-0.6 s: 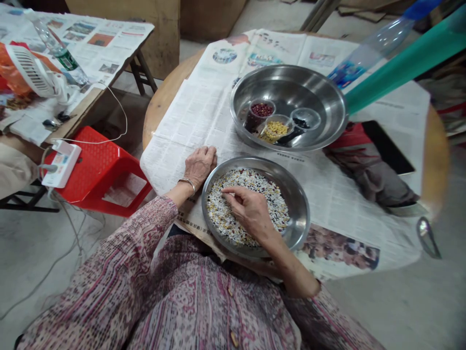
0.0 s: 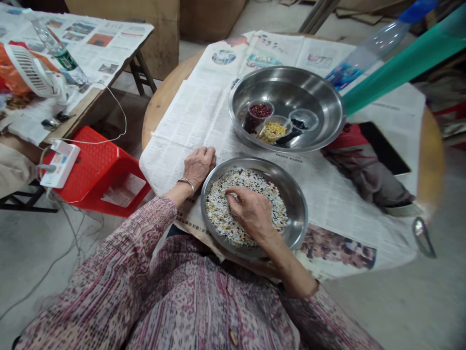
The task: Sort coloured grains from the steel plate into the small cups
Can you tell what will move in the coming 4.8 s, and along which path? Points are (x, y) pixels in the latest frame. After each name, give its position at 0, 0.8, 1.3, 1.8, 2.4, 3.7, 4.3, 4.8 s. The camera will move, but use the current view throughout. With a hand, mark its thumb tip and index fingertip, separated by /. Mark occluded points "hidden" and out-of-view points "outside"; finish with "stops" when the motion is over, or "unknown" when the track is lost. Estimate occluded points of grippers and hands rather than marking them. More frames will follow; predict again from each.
handful of yellow grains: hidden hidden (251, 193) (261, 187) (278, 122) hidden hidden hidden
right hand: (231, 196)/(224, 192) (227, 196)/(224, 196) (261, 186)/(252, 180) (277, 177)/(266, 170) (304, 85)/(276, 102) (258, 114)/(252, 112) (270, 170)/(255, 172) (215, 215)/(208, 214)

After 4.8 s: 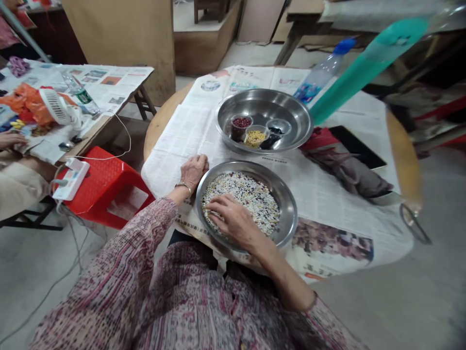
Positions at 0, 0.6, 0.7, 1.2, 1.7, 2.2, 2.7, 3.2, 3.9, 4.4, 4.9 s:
right hand: (210, 213)/(204, 213) (261, 203)/(254, 201) (251, 218)/(246, 219) (235, 226)/(229, 227) (224, 224)/(221, 227) (233, 219)/(229, 218) (261, 202)/(254, 201) (256, 221)/(254, 222) (257, 221)/(254, 225) (257, 216)/(253, 216) (264, 202)/(264, 204)

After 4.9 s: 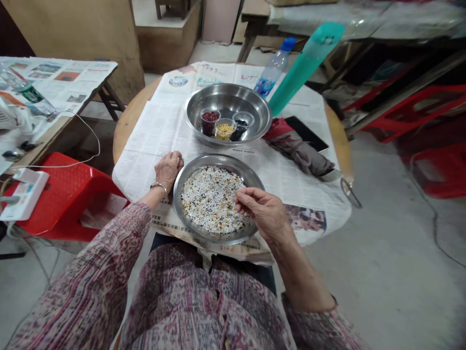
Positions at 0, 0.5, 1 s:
right hand: (236, 193)/(237, 194) (236, 184)/(233, 182) (229, 188)/(228, 183)

